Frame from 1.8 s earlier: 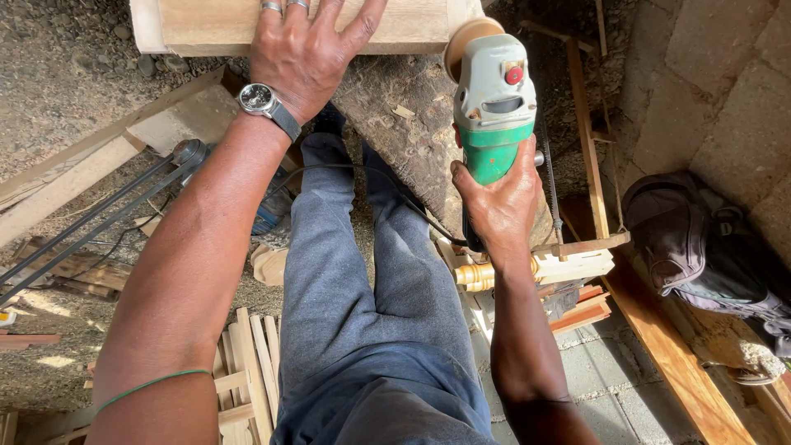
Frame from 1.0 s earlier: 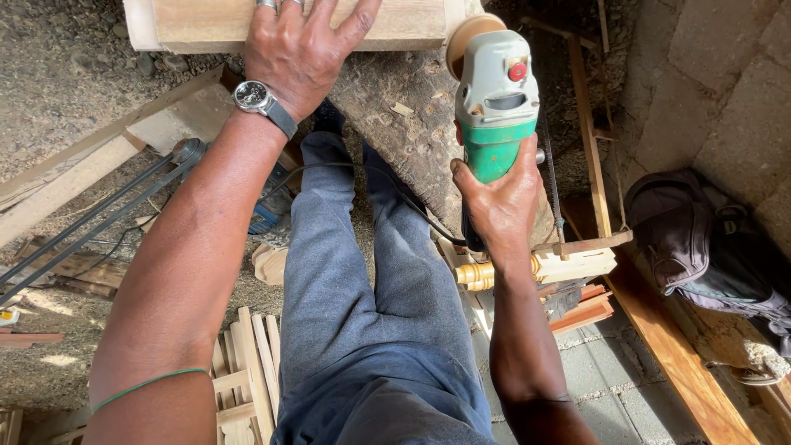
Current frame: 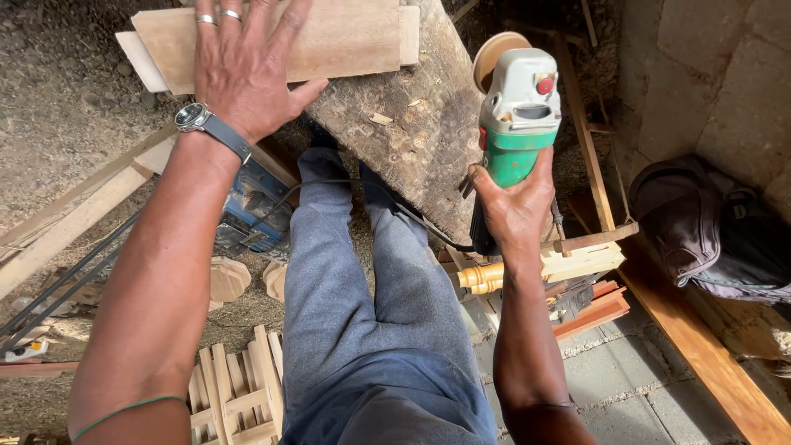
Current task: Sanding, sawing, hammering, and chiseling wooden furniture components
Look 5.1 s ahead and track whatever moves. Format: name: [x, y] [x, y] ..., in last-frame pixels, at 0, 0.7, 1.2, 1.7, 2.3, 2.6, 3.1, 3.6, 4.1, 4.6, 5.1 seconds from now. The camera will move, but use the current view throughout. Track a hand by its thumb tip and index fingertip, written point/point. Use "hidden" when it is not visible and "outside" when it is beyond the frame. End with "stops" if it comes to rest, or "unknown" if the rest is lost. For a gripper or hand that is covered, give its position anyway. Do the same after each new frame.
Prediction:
green and white angle grinder: [517, 138] [472, 134] [460, 126] [470, 126] [460, 126] [460, 127] [510, 140] [462, 145] [452, 143] [478, 133] [453, 139]
flat wooden rail with tenons: [269, 43] [272, 72] [271, 71] [270, 71] [271, 70] [270, 70] [261, 65] stops
left hand: [323, 86]/outside [320, 65]/[339, 24] [320, 65]/[340, 27] [321, 66]/[340, 26] [322, 65]/[341, 27] [320, 65]/[341, 26] [298, 52]/[330, 29] [317, 59]/[346, 27] stops
right hand: [473, 165]/[523, 122] [442, 168]/[477, 131] [435, 161]/[470, 112] [442, 160]/[477, 130] [433, 159]/[467, 115] [433, 159]/[466, 118] [469, 165]/[519, 118] [434, 175]/[466, 143] [425, 175]/[462, 139] [444, 165]/[480, 129] [424, 174]/[457, 140]

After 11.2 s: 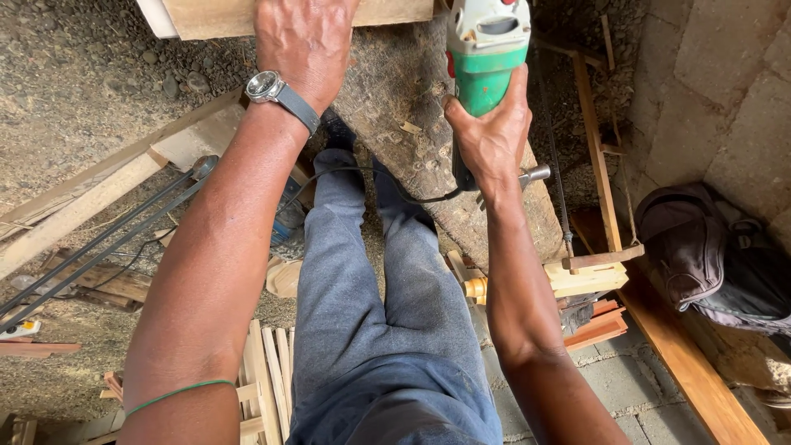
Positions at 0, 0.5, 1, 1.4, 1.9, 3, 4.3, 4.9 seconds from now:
green and white angle grinder: [486, 62] [508, 69] [517, 218] [471, 268] [421, 270] outside outside outside
flat wooden rail with tenons: [297, 12] [299, 4] outside outside outside outside outside [337, 111]
right hand: [451, 98]/[493, 64] [466, 107]/[504, 84] [484, 225]/[500, 208] [449, 266]/[447, 261] [417, 257]/[404, 259] [391, 176]/[411, 106] [364, 38]/outside [409, 147]/[380, 105]

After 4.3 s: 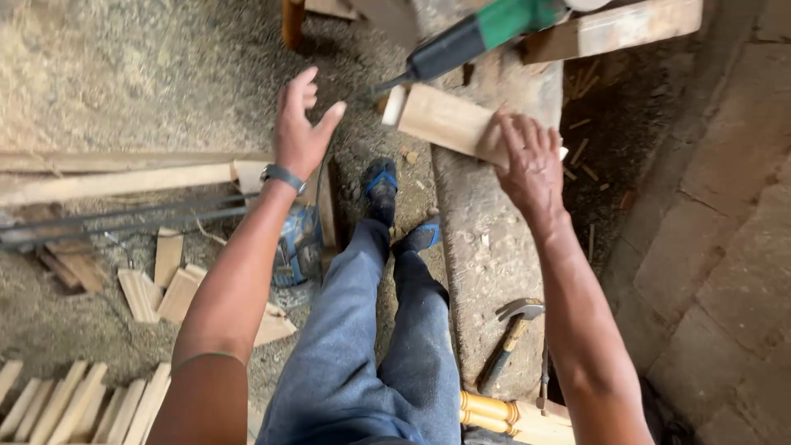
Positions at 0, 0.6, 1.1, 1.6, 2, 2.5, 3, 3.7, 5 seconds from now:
flat wooden rail with tenons: [467, 127] [454, 197] [468, 203] stops
turned wooden leg with mortise: [519, 414] [519, 414] [519, 414] [519, 414] [519, 414] [519, 414] [511, 407] [503, 430] [488, 263]
turned wooden leg with mortise: [515, 431] [515, 431] [515, 431] [515, 431] [515, 431] [515, 431] [511, 421] outside [537, 413]
left hand: [340, 109]/[314, 73] [311, 427]/[311, 422] [324, 442]/[328, 432] outside outside/[230, 433] outside [435, 410]/[445, 383] outside/[437, 432] [451, 296]/[445, 264]
right hand: [499, 168]/[502, 114] [481, 244]/[487, 208] [485, 235]/[488, 204] [390, 377]/[397, 352] outside outside [495, 419]/[493, 414] outside [512, 354]/[534, 343]

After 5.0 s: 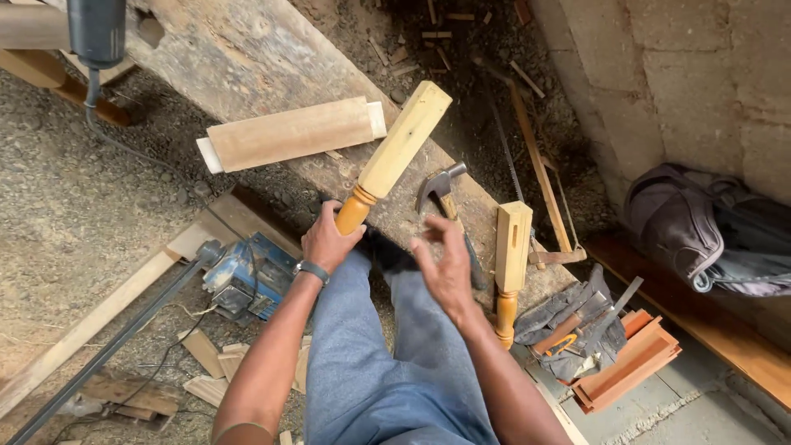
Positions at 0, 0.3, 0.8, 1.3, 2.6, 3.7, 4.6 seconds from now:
turned wooden leg with mortise: [377, 177] [378, 176] [400, 192] [406, 195] [358, 191] [363, 191] [366, 190]
turned wooden leg with mortise: [509, 274] [509, 274] [509, 279] [531, 267] [400, 194] [394, 205] [392, 213]
left hand: [364, 229]/[341, 206] [369, 224]/[344, 209] [385, 243]/[366, 223] [423, 258]/[398, 226] [359, 212]/[346, 202] [367, 211]/[345, 190] [333, 207]/[306, 188]
right hand: [414, 242]/[430, 217] [450, 280]/[461, 260] [500, 299]/[527, 281] [510, 285]/[537, 270] [449, 135]/[466, 111] [446, 154]/[458, 120] [456, 150]/[482, 129]

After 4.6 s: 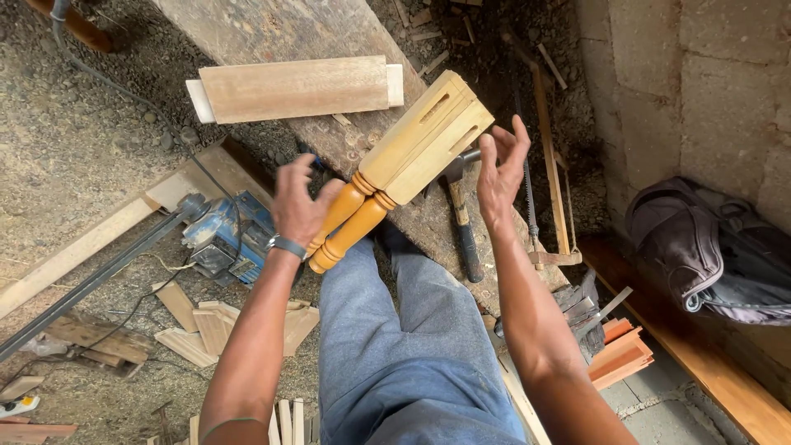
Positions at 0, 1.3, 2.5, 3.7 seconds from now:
flat wooden rail with tenons: [294, 89] [542, 180] [478, 127] [447, 133]
turned wooden leg with mortise: [377, 167] [364, 180] stops
left hand: [339, 182]/[311, 157] [402, 170]/[386, 143] [407, 174]/[422, 141] [409, 168]/[391, 133]
right hand: [483, 137]/[515, 117] [570, 264]/[578, 206] [546, 198]/[540, 142] [477, 202]/[486, 148]

